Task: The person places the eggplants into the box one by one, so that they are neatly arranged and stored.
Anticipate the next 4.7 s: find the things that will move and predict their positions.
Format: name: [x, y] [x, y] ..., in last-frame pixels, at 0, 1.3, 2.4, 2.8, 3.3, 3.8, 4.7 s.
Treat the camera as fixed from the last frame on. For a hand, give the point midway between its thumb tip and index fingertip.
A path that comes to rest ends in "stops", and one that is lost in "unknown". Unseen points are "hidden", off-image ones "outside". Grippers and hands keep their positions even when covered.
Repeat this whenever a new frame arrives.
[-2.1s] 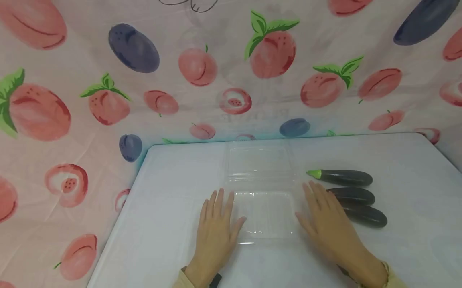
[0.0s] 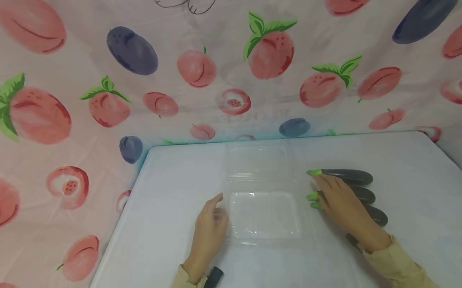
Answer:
dark eggplant with green stem: [346, 194] [346, 194] [344, 194] [342, 191] [343, 189] [346, 186] [333, 183]
right hand: [316, 186] [317, 192] [317, 193] [316, 190] [316, 188] [318, 185] [308, 180]

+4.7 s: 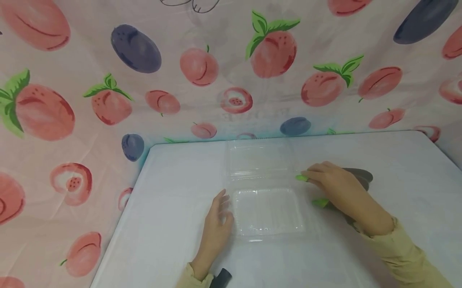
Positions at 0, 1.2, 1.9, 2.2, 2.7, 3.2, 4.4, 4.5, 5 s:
dark eggplant with green stem: [334, 181] [303, 182] [285, 182] [280, 183] [274, 185] [269, 188] [268, 191] stops
right hand: [308, 178] [280, 183] [264, 187] [258, 188] [252, 191] [249, 194] stops

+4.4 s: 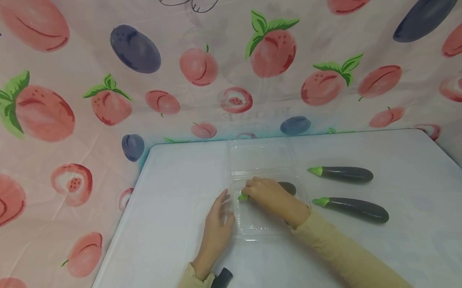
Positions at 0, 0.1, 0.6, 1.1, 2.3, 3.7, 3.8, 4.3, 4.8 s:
right hand: [250, 196] [250, 196] [250, 196] [251, 196] [272, 191] [303, 189] [304, 190] [312, 191] [319, 196]

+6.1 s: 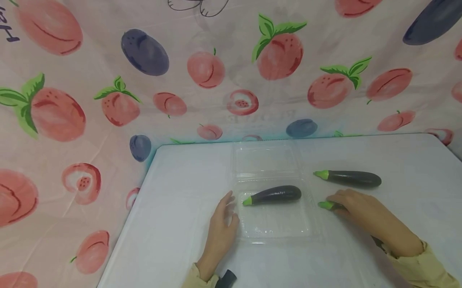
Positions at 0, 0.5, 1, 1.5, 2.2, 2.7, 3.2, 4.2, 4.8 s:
dark eggplant with green stem: [359, 210] [358, 206] [362, 199] [356, 194] [339, 194] [325, 193] [313, 194] [291, 195] [283, 198]
right hand: [332, 207] [333, 202] [336, 196] [329, 188] [313, 188] [299, 190] [288, 194] [269, 199] [261, 202]

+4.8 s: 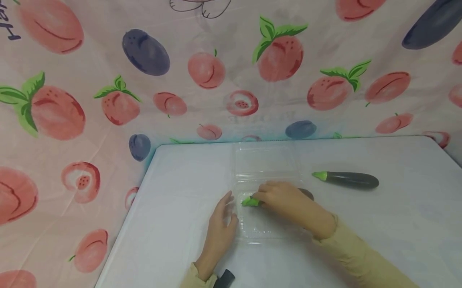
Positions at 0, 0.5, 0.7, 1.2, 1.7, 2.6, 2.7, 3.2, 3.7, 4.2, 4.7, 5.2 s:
dark eggplant with green stem: [282, 199] [277, 202] [276, 203] [275, 208] stops
right hand: [260, 203] [257, 207] [256, 208] [254, 211] [256, 212] [261, 208] [262, 208] [271, 203] [280, 199] [287, 195] [294, 193] [301, 189]

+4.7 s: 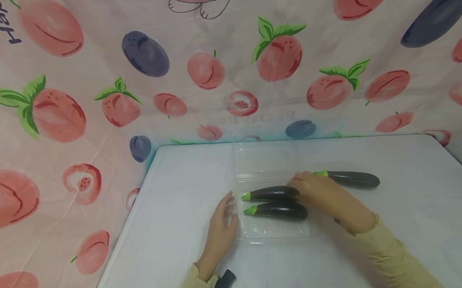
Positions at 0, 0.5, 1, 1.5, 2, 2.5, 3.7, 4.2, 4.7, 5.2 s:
right hand: [294, 193] [302, 188] [306, 185] [311, 183] [316, 180] [320, 178] [325, 175] [325, 174] [324, 171] [320, 172]

